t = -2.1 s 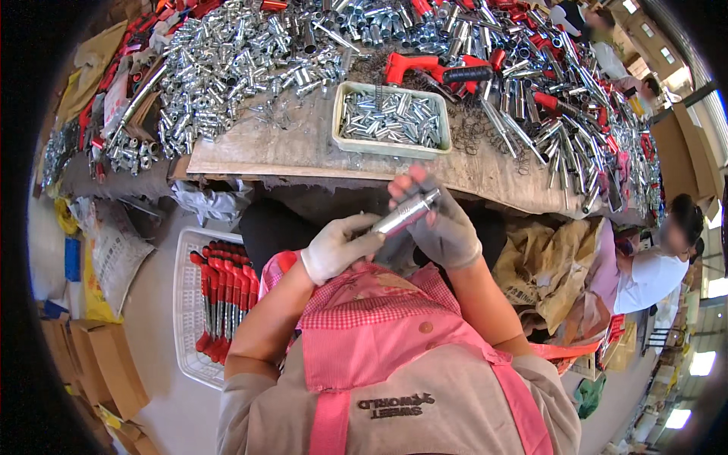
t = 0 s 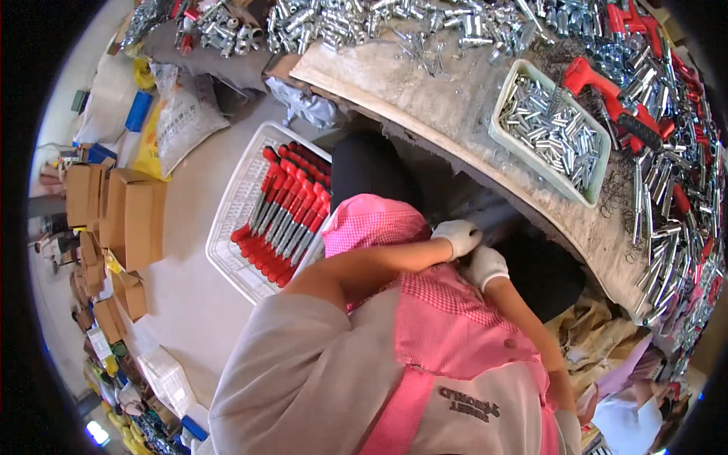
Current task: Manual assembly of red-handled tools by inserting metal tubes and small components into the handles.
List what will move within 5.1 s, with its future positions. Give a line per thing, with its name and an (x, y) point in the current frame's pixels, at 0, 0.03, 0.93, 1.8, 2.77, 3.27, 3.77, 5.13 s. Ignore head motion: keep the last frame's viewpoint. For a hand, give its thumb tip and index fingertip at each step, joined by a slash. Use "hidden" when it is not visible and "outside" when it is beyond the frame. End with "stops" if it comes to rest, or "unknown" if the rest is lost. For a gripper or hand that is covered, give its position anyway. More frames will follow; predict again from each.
assembled red-handled tool with steel barrel: hidden hidden hidden (451, 241) (279, 226) (293, 232) (303, 207) hidden
left hand: (480, 232)/(472, 230) (480, 231)/(471, 231) (451, 218)/(446, 218) (426, 194)/(438, 195) (272, 212)/(263, 220) (304, 221)/(292, 230) (308, 192)/(300, 193) (590, 45)/(583, 32)
right hand: (458, 264)/(468, 256) (458, 263)/(467, 257) (458, 250)/(460, 250) (478, 300)/(489, 265) (432, 261)/(432, 247) (418, 258)/(420, 243) (461, 221)/(460, 203) (613, 236)/(625, 230)

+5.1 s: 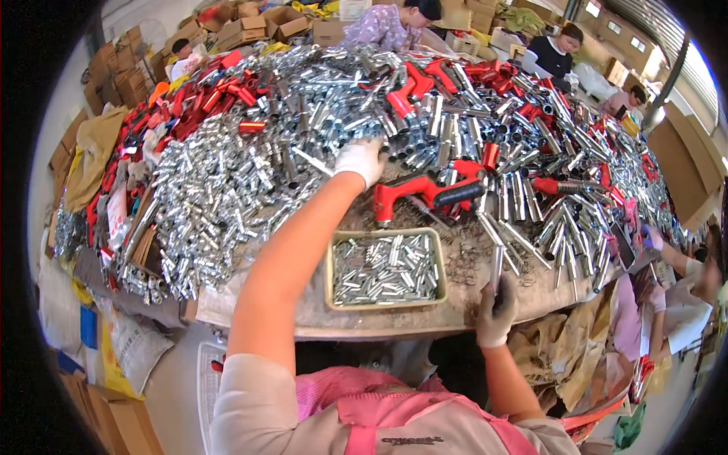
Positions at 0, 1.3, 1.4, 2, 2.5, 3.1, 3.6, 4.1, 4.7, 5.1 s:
slim steel piston rod: (497, 267) (379, 326) (378, 333) hidden hidden hidden hidden hidden hidden hidden
slotted steel inner tube: hidden (406, 355) (394, 360) (415, 355) (433, 359) (426, 346) (410, 349) (404, 346) (379, 385) (369, 390)
wide chrome barrel tube: hidden hidden hidden hidden hidden hidden (500, 203) (507, 258) (409, 362) (399, 368)
left hand: (383, 155)/(375, 146) (393, 327)/(408, 327) (383, 333)/(387, 326) (407, 350)/(433, 349) (431, 352)/(443, 342) (420, 342)/(430, 325) (413, 352)/(417, 333) (395, 338)/(407, 333) (386, 377)/(400, 364) (383, 367)/(399, 366)
right hand: (490, 287)/(499, 272) (407, 371)/(415, 352) (420, 384)/(425, 363) (537, 258)/(542, 249) (553, 208)/(554, 198) (513, 272)/(503, 264) (506, 202)/(494, 189) (509, 254)/(515, 239) (419, 337)/(416, 344) (407, 335)/(404, 342)

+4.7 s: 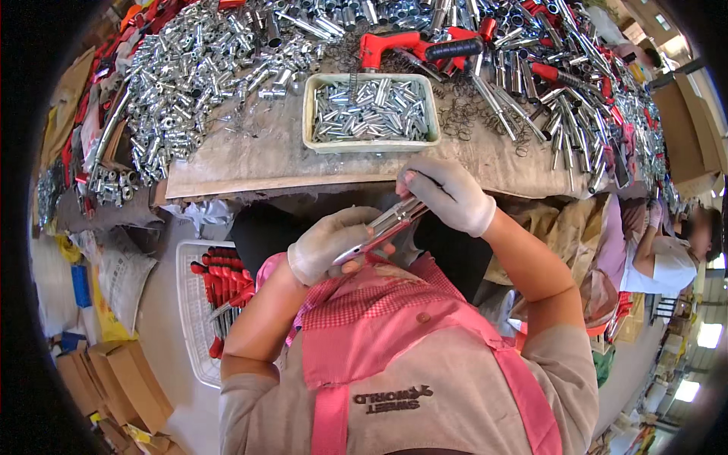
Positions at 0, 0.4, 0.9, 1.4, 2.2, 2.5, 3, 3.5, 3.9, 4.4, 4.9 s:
slotted steel inner tube: (362, 243) (351, 252) (343, 235) (330, 234) hidden hidden hidden hidden hidden hidden hidden
wide chrome barrel tube: (398, 214) (385, 224) (363, 201) (346, 189) (381, 191) (368, 201) (382, 171) (384, 180) (369, 239) (320, 224) hidden
red sleeve with white lettering: (487, 28) (487, 28) (487, 28) (487, 28) (487, 28) (489, 28) (482, 116) (428, 187) (391, 226) (333, 195) (377, 199)
dark coil spring: (353, 85) (353, 85) (353, 85) (353, 85) (353, 85) (353, 85) (353, 85) (353, 85) (366, 80) (388, 72) (411, 177)
left hand: (371, 229)/(387, 221) (368, 220)/(385, 223) (341, 207)/(358, 206) (322, 189)/(343, 192) (384, 217)/(380, 178) (372, 211)/(382, 208) (403, 193)/(399, 168) (405, 207)/(401, 183) (394, 252)/(381, 208) (350, 221)/(337, 192) (381, 224)/(369, 183)
right hand: (410, 180)/(406, 192) (396, 181)/(392, 192) (383, 144)/(381, 140) (398, 128)/(391, 123) (424, 121)/(405, 127) (484, 26)/(498, 26) (487, 133)/(495, 97) (436, 206)/(438, 165) (401, 237)/(392, 218) (398, 70)/(390, 55) (414, 186)/(408, 177)

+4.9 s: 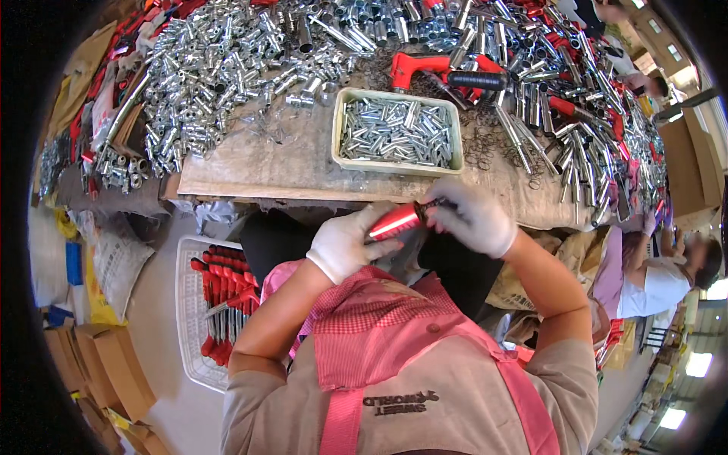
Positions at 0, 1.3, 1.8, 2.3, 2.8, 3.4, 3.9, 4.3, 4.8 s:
wide chrome barrel tube: hidden hidden hidden hidden hidden (271, 197) (270, 189) (231, 179) (259, 209)
red sleeve with white lettering: (395, 222) (382, 313) (385, 313) (386, 318) (386, 312) (358, 249) (351, 225) (287, 222) (275, 277)
red pistol handle with black grip: (475, 80) (430, 303) (433, 311) (437, 313) (438, 304) (427, 309) (412, 254) (331, 259) (264, 310)
left hand: (398, 246)/(388, 205) (380, 335)/(387, 313) (388, 339)/(394, 318) (380, 339)/(387, 320) (382, 333)/(384, 312) (271, 175)/(296, 140) (278, 156)/(295, 153) (228, 181)/(252, 160) (250, 232)/(274, 204)
right hand: (435, 214)/(429, 204) (442, 310)/(426, 290) (438, 300)/(424, 292) (441, 305)/(430, 299) (436, 303)/(426, 295) (417, 276)/(379, 277) (386, 283)/(374, 241) (341, 233)/(325, 194) (318, 92)/(305, 89)

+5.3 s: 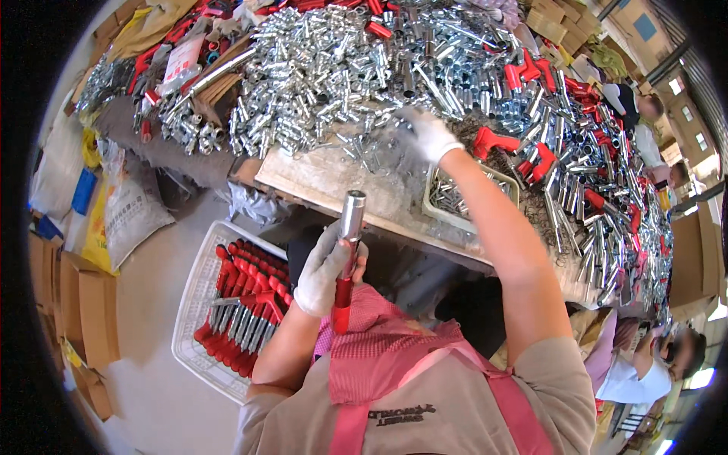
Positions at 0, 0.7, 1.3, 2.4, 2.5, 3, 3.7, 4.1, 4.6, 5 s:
wide chrome barrel tube: (350, 223) (436, 265) (452, 282) (452, 340) (418, 268) (281, 212) (367, 265) (430, 300) (399, 321) (444, 323)
red pistol handle with black grip: (340, 320) (345, 285) (362, 286) (380, 315) (376, 310) (364, 294) (349, 274) (333, 299) (309, 340) (352, 328)
stepped steel nozzle: hidden (473, 255) (500, 283) hidden hidden hidden hidden (514, 265) (435, 322) (486, 327)
left hand: (345, 239)/(362, 224) (425, 285)/(430, 263) (437, 299)/(449, 275) (438, 346)/(449, 332) (401, 288)/(412, 278) (276, 219)/(289, 210) (284, 215)/(300, 206) (426, 319)/(436, 297) (395, 340)/(401, 318) (432, 338)/(441, 318)
right hand: (401, 131)/(399, 115) (503, 261)/(491, 249) (507, 285)/(495, 272) (425, 320)/(415, 315) (414, 297)/(412, 293) (426, 200)/(430, 196) (408, 264)/(407, 254) (507, 275)/(504, 253) (467, 322)/(450, 319) (500, 336)/(490, 329)

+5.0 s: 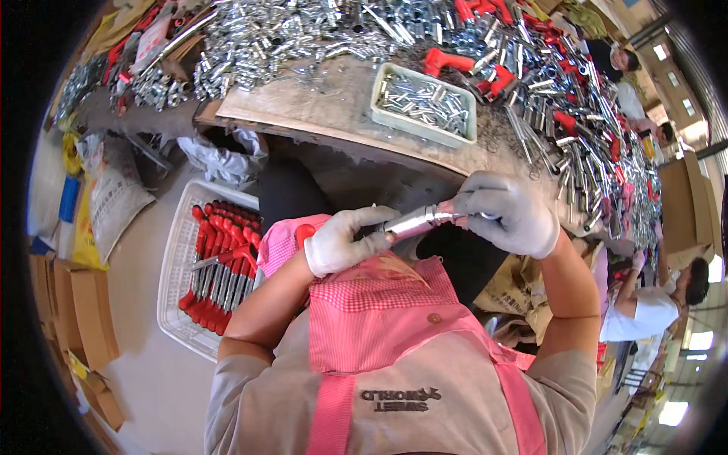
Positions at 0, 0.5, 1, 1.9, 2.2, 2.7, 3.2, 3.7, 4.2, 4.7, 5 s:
wide chrome barrel tube: (404, 225) (422, 211) (411, 218) (420, 222) (424, 224) (336, 179) (360, 241) (368, 242) hidden hidden hidden
red sleeve with white lettering: hidden hidden hidden hidden hidden (386, 217) (373, 253) (387, 263) hidden hidden hidden
red pistol handle with black grip: (305, 235) (304, 230) (303, 224) (307, 227) (316, 232) (431, 249) (396, 262) (397, 269) hidden hidden hidden
stepped steel nozzle: (444, 213) (459, 190) hidden hidden hidden hidden hidden hidden hidden hidden hidden
knurled steel collar: hidden (531, 181) (445, 205) (453, 212) (450, 219) (298, 155) hidden hidden hidden hidden hidden
left hand: (392, 242)/(400, 221) (411, 223)/(420, 215) (400, 232)/(405, 214) (405, 237)/(407, 221) (412, 235)/(413, 225) (290, 120)/(299, 114) (370, 226)/(374, 227) (388, 249)/(388, 257) (382, 222)/(379, 225) (378, 225)/(371, 231) (376, 226)/(370, 232)
right hand: (463, 225)/(448, 213) (543, 176)/(526, 144) (461, 212)/(444, 188) (453, 227)/(443, 182) (465, 192)/(447, 183) (418, 272)/(420, 230) (404, 271)/(412, 249) (401, 279)/(407, 263) (386, 244)/(389, 240) (382, 254)/(386, 254) (382, 252)/(384, 252)

